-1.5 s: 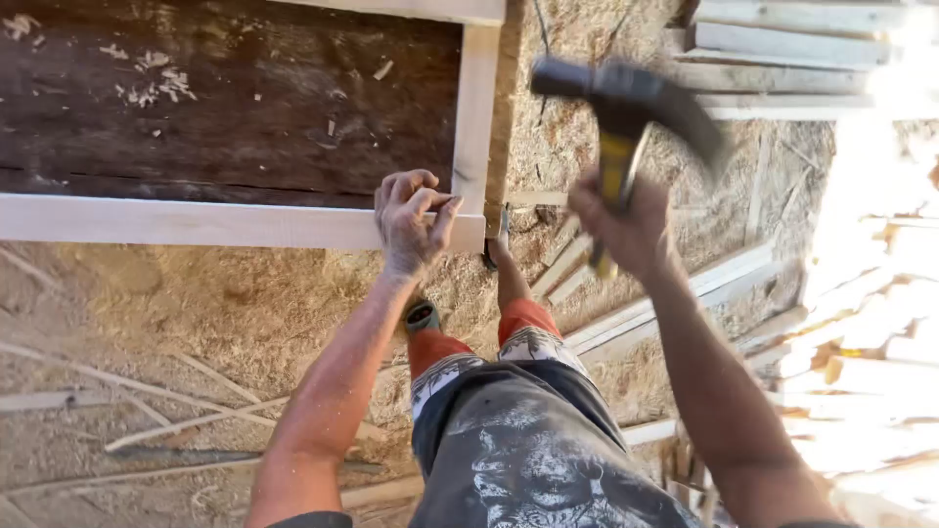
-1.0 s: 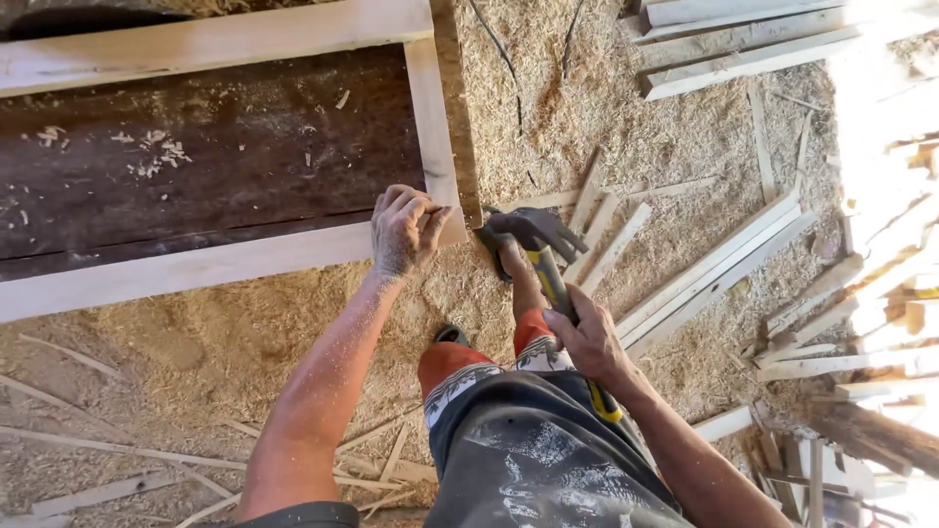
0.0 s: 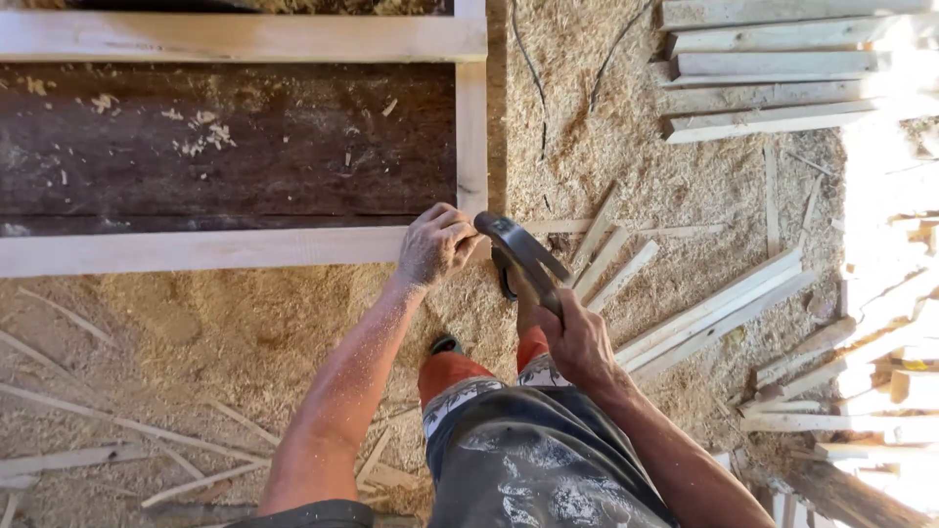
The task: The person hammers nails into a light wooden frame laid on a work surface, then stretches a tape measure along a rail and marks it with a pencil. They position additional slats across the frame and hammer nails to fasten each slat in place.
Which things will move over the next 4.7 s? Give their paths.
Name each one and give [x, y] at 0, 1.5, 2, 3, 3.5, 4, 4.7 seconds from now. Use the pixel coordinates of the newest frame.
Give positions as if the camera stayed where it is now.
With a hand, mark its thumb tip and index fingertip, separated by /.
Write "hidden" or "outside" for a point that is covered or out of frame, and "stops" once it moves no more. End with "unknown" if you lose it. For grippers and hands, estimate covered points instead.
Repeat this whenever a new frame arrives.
claw hammer with yellow and black handle: [534, 271] [550, 312] [520, 283] [666, 277] [650, 274] [674, 266] [614, 274]
small metal nail: hidden hidden hidden hidden hidden outside [439, 213]
left hand: [475, 236]/[470, 233] [446, 216]/[446, 184] [445, 226]/[445, 200] [424, 5]/outside outside outside [440, 207]/[442, 205]
right hand: [536, 305]/[545, 294] [537, 313]/[541, 301] [533, 308]/[544, 296] [659, 304]/[665, 310] [646, 301]/[655, 314] [662, 285]/[667, 305] [624, 296]/[634, 303]

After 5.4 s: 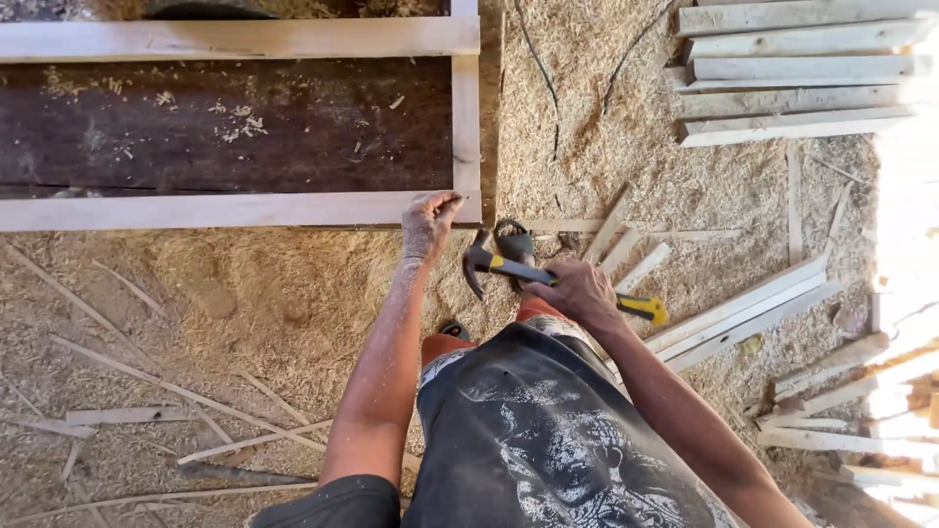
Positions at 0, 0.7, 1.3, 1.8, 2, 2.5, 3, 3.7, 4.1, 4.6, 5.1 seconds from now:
claw hammer with yellow and black handle: [531, 274] [524, 241] [535, 249] [519, 256] [549, 253] [509, 246] [536, 259] [660, 218] [652, 233] [646, 260] [644, 269]
light wooden frame: [465, 120] [465, 120] [465, 120] [465, 120] [465, 120] [465, 120] [465, 120] [487, 45] [484, 13] outside outside
left hand: [459, 199]/[457, 194] [470, 207]/[468, 201] [420, 171]/[414, 160] [414, 181]/[418, 157] [416, 183]/[418, 156] [417, 181]/[417, 156] [415, 185]/[413, 168] [480, 44]/[437, 62] [474, 46]/[440, 60] outside [391, 20]/[393, 16]
right hand: [527, 286]/[544, 277] [537, 268]/[535, 257] [548, 276]/[546, 266] [531, 278]/[535, 283] [533, 277]/[539, 258] [531, 271]/[525, 251] [547, 285]/[560, 287] [649, 236]/[652, 258] [643, 252]/[653, 274] [636, 284]/[645, 308] [629, 290]/[638, 313]

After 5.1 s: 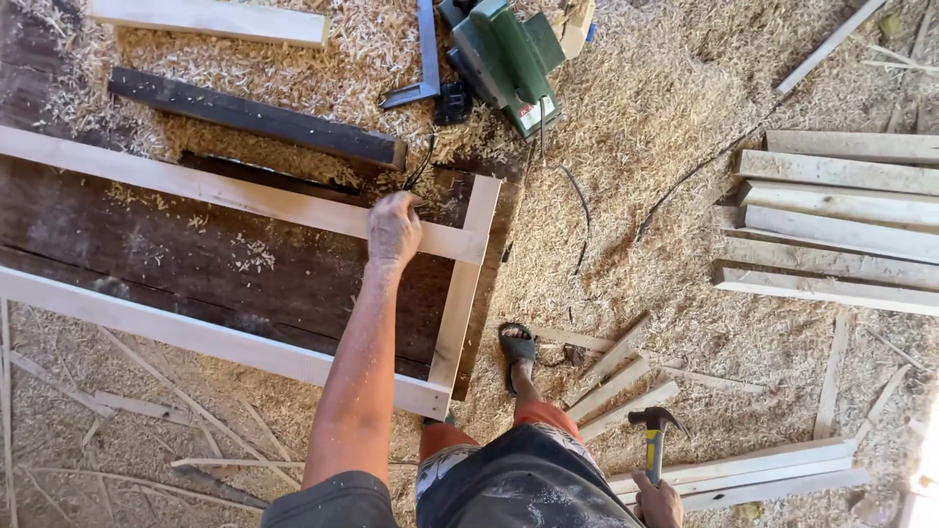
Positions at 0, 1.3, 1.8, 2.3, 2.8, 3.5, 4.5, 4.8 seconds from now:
claw hammer with yellow and black handle: [654, 446] [643, 433] [650, 407] [658, 379] [588, 340] [579, 281] [556, 263] [601, 313]
small metal nail: hidden hidden [391, 143] [368, 180] [478, 215] [489, 205] [494, 218] hidden
left hand: [418, 212]/[421, 206] [425, 184]/[428, 178] [398, 144]/[390, 140] [372, 181]/[375, 172] [476, 216]/[472, 210] [494, 208]/[491, 203] [493, 215]/[492, 210] [480, 201]/[471, 185]
right hand: [633, 466]/[638, 493] [624, 454]/[632, 474] unknown

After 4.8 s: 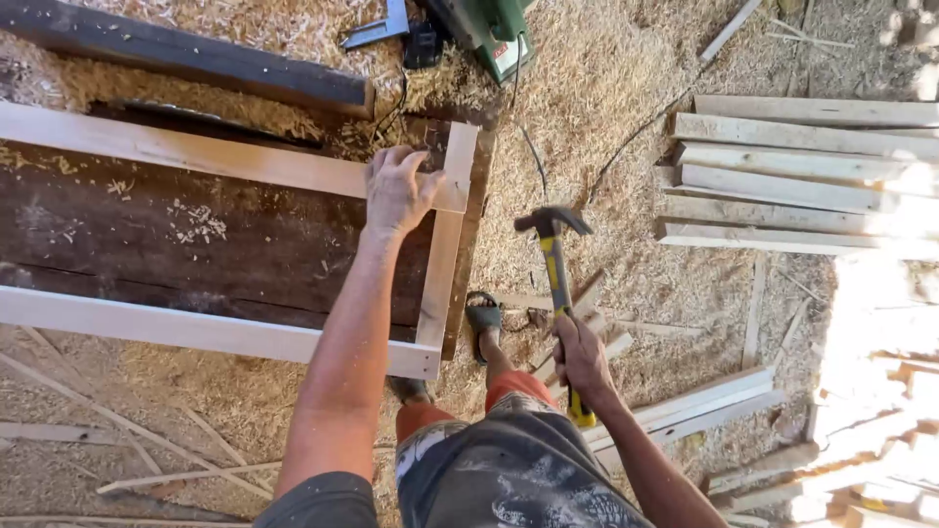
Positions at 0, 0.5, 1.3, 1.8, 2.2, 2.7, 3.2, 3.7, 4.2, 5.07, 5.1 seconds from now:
claw hammer with yellow and black handle: [558, 286] [548, 289] [519, 260] [498, 246] [510, 253] [547, 248] [539, 244] [536, 223] [549, 211] [542, 223] [538, 227]
left hand: [443, 175]/[431, 157] [477, 176]/[439, 142] [466, 179]/[447, 166] [464, 182]/[447, 184] [433, 141]/[420, 173] [423, 149]/[418, 152] [418, 153]/[417, 139] [421, 156]/[422, 137] stops
right hand: [563, 318]/[553, 336] [552, 327]/[543, 346] [524, 298]/[522, 311] [511, 285]/[523, 289] [518, 295]/[530, 299] [547, 290]/[545, 310] [541, 280]/[534, 298] [562, 245]/[566, 276] [564, 237]/[563, 266] [557, 249]/[559, 279] [555, 252]/[559, 282]

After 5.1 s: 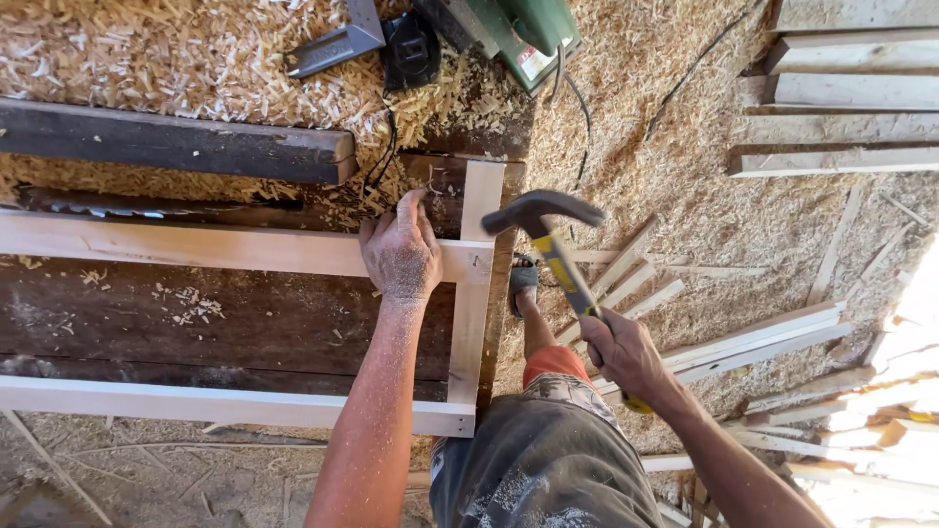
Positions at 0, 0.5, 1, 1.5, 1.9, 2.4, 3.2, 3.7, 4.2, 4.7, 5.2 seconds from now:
claw hammer with yellow and black handle: [565, 274] [561, 265] [592, 264] [579, 276] [583, 274] [581, 271] outside [727, 440] [567, 262] [623, 325] [659, 322]
left hand: [420, 210]/[415, 186] [418, 215]/[413, 191] [424, 214]/[420, 188] [427, 213]/[419, 185] [427, 210]/[422, 185] [431, 207]/[423, 180] [445, 181]/[445, 165] [446, 177]/[446, 159] [445, 176]/[446, 159] [377, 168]/[358, 152] [339, 140]/[322, 125]
right hand: [587, 316]/[590, 342] [596, 309]/[602, 329] [605, 313]/[590, 341] [596, 317]/[581, 346] [600, 312]/[588, 344] [594, 312]/[582, 342] outside/[610, 462] [642, 389]/[612, 356] [587, 307]/[589, 310] [637, 364]/[644, 370] [663, 359]/[652, 376]

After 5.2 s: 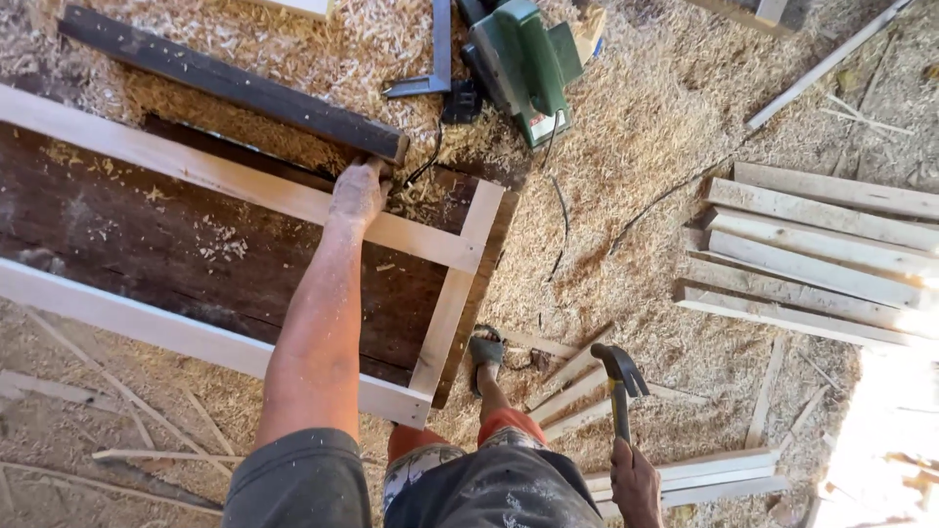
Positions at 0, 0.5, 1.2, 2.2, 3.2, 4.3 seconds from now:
claw hammer with yellow and black handle: [619, 403] [604, 386] [611, 388] [614, 386] [538, 358] [527, 297]
small metal nail: hidden hidden [405, 244] [465, 297] [457, 279] [464, 280]
left hand: [389, 182]/[380, 170] [392, 169]/[387, 160] [410, 243]/[412, 242] [462, 294]/[467, 285] [456, 278]/[451, 275] [411, 255]/[381, 230]
right hand: [621, 439]/[611, 462] [607, 416]/[598, 441] [611, 421]/[606, 445] [611, 422]/[615, 440] [544, 401]/[547, 404] [532, 347]/[545, 355]

